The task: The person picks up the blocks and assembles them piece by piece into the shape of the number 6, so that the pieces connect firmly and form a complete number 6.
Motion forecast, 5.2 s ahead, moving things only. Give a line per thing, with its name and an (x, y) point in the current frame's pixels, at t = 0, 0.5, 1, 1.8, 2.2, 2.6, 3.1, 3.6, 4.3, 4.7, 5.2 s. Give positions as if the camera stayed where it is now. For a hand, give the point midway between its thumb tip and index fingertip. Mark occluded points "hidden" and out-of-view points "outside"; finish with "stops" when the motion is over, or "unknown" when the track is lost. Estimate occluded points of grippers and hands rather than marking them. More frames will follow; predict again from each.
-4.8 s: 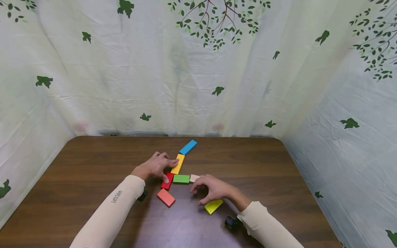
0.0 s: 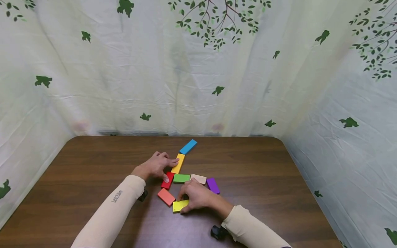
purple block: (213, 186) (213, 186) (213, 186) (213, 186) (213, 187) (213, 187) (213, 187) (212, 189) (209, 195) (204, 197) (200, 197)
right hand: (174, 207) (174, 207) (173, 207) (192, 191) (205, 186) (206, 187) (208, 186) (207, 189) (203, 194) (199, 197) (195, 199)

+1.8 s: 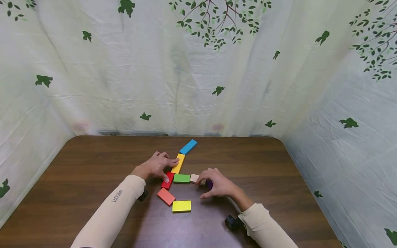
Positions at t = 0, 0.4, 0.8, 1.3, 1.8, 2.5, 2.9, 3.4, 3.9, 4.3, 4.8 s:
purple block: (210, 185) (213, 187) (213, 187) (213, 187) (212, 189) (209, 195) (204, 197) (200, 197) (198, 198) stops
right hand: (192, 191) (205, 186) (206, 187) (208, 186) (207, 189) (203, 194) (199, 198) (195, 199) stops

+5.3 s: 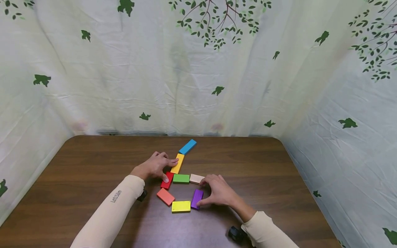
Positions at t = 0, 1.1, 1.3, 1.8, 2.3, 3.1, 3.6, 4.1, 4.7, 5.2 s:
right hand: (193, 194) (190, 180) stops

